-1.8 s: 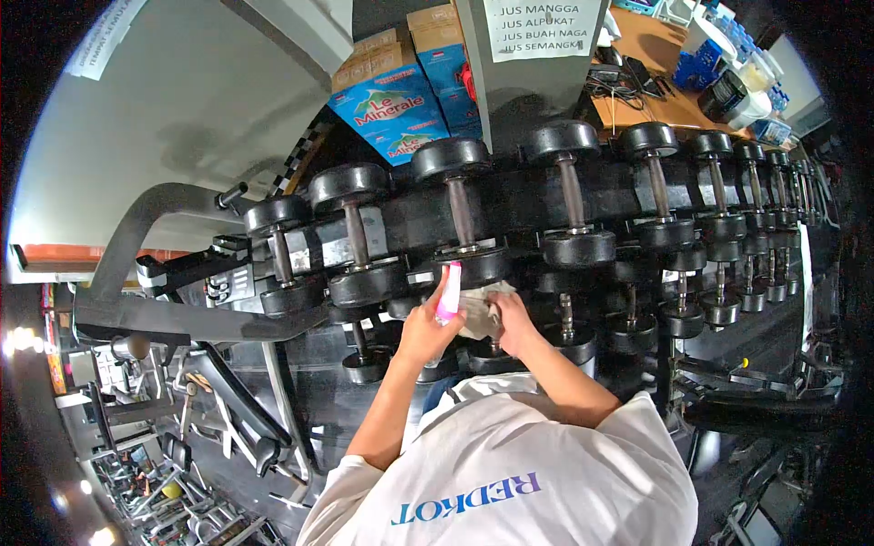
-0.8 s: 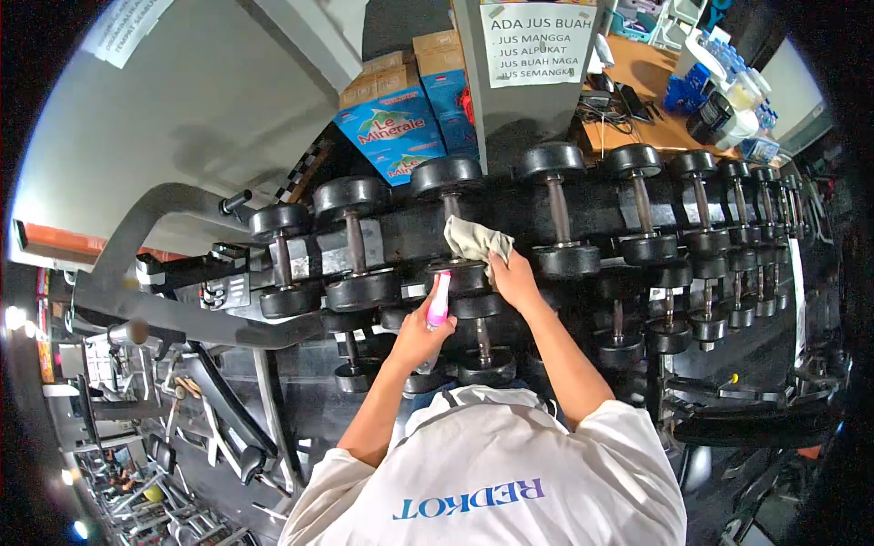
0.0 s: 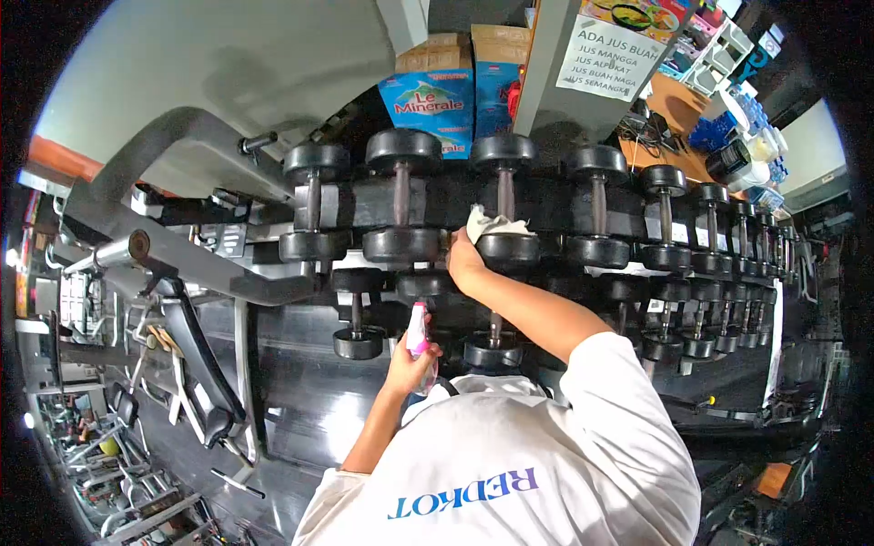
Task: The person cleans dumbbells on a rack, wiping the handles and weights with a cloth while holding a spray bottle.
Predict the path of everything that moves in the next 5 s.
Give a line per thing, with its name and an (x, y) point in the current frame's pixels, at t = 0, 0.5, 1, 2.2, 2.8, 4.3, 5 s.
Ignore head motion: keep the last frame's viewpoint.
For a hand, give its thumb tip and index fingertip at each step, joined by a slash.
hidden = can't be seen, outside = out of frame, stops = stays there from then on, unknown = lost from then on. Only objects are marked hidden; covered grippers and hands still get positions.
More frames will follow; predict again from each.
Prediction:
clear spray bottle with pink and white nozzle: (419, 351) (396, 368) (473, 403) (561, 444) (548, 418) (543, 381) (514, 369)
beige cleaning cloth: (492, 225) (497, 336) (495, 422) (610, 420) (622, 417) (570, 430) (577, 352)
left hand: (430, 350)/(425, 316) (411, 363)/(408, 338) (488, 412)/(497, 399) (581, 447)/(584, 426) (565, 397)/(567, 389) (556, 389)/(548, 377) (522, 373)/(525, 355)
right hand: (462, 250)/(461, 237) (499, 351)/(509, 346) (506, 425)/(499, 410) (619, 421)/(601, 402) (642, 416)/(640, 400) (578, 427)/(582, 420) (558, 358)/(572, 345)

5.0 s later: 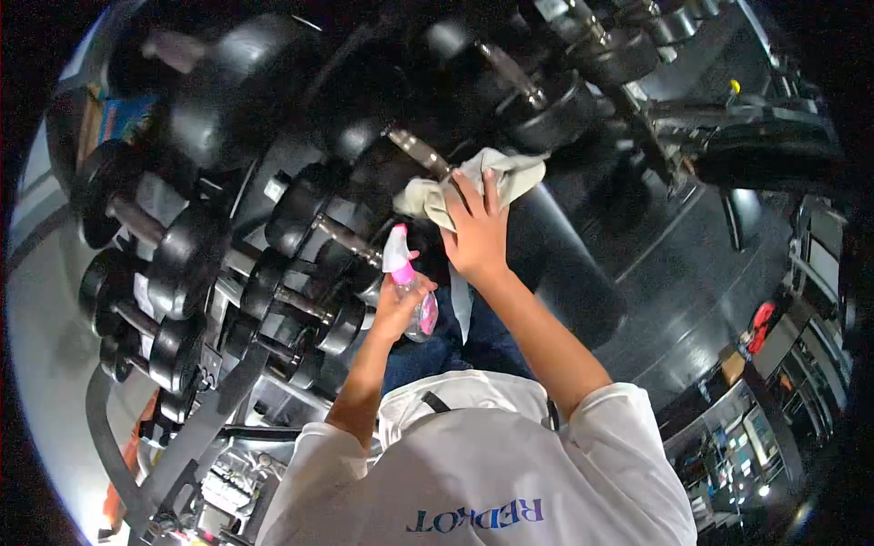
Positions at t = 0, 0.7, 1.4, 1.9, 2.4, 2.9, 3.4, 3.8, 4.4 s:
clear spray bottle with pink and white nozzle: (411, 288) (408, 293) (398, 289) (400, 288) (400, 290) (398, 289) (398, 289) (398, 289) (376, 272)
beige cleaning cloth: (471, 187) (507, 153) (431, 161) (422, 194) (438, 150) (441, 164) (406, 169) (366, 99) (331, 109)
left hand: (425, 285)/(413, 250) (419, 291)/(412, 253) (390, 282)/(397, 246) (398, 285)/(402, 249) (402, 285)/(406, 249) (401, 285)/(405, 249) (403, 285)/(405, 248) (400, 284)/(400, 253) (373, 266)/(377, 230)
right hand: (453, 222)/(452, 189) (516, 158)/(506, 158) (406, 219)/(408, 216) (446, 209)/(441, 176) (454, 143)/(450, 134) (453, 166)/(454, 153) (419, 158)/(418, 142) (324, 168)/(318, 161) (346, 114)/(344, 101)

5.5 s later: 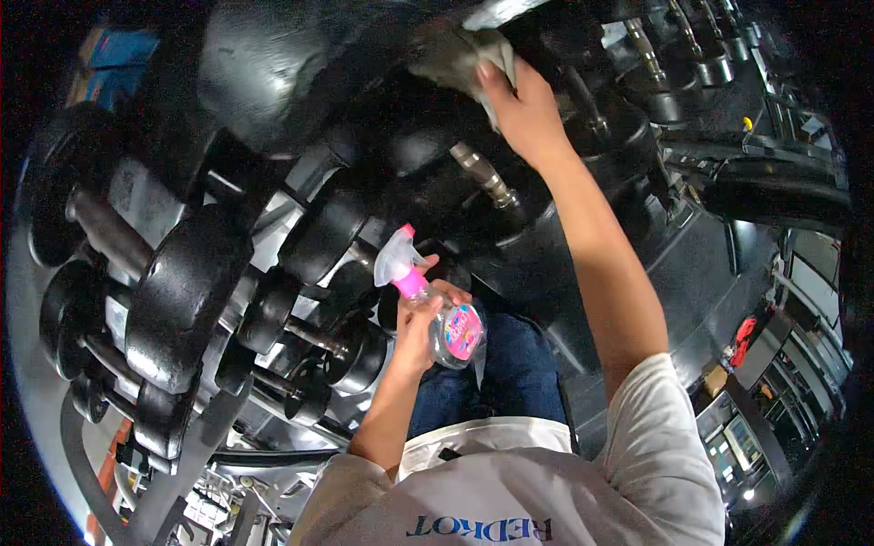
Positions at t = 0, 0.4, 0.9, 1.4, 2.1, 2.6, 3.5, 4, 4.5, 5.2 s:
clear spray bottle with pink and white nozzle: (437, 308) (491, 295) (703, 393) (523, 242) (474, 270) (470, 268) (475, 267) (476, 268) (477, 269) (448, 297)
beige cleaning cloth: (464, 61) (524, 188) (537, 188) (562, 194) (543, 208) (535, 184) (562, 193) (546, 203) (554, 203) (523, 173)
left hand: (439, 295)/(434, 253) (514, 292)/(483, 240) (735, 402)/(770, 354) (547, 252)/(516, 197) (494, 247)/(472, 226) (488, 243)/(466, 218) (492, 247)/(470, 216) (493, 248)/(473, 221) (496, 248)/(469, 215) (441, 275)/(437, 238)
right hand: (480, 71)/(481, 57) (536, 208)/(547, 191) (550, 198)/(552, 177) (565, 222)/(575, 198) (559, 247)/(560, 219) (552, 219)/(550, 190) (573, 223)/(582, 196) (555, 223)/(568, 190) (557, 219)/(558, 186) (521, 213)/(504, 188)

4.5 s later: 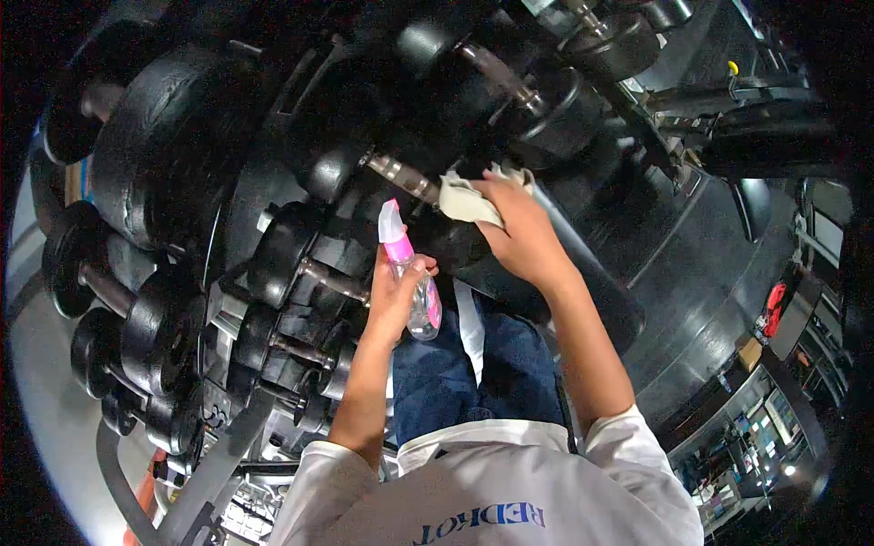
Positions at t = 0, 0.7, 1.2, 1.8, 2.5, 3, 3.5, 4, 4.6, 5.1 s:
clear spray bottle with pink and white nozzle: (412, 277) (375, 309) (406, 337) (468, 339) (462, 335) (416, 329) (390, 335) (391, 333) (396, 332) (425, 406)
beige cleaning cloth: (474, 198) (437, 174) (482, 186) (555, 222) (491, 192) (442, 179) (395, 141) (415, 198) (418, 212) (599, 378)
left hand: (423, 255)/(403, 225) (356, 291)/(368, 254) (381, 350)/(429, 281) (467, 326)/(472, 297) (447, 318)/(454, 288) (386, 311)/(400, 280) (361, 318)/(376, 288) (365, 314)/(382, 289) (372, 294)/(389, 277) (443, 381)/(435, 371)
right hand: (481, 214)/(477, 180) (442, 215)/(420, 194) (510, 206)/(503, 169) (573, 239)/(574, 201) (494, 229)/(500, 193) (407, 232)/(403, 227) (395, 140)/(404, 120) (418, 228)/(403, 197) (428, 227)/(432, 189) (610, 372)/(613, 352)

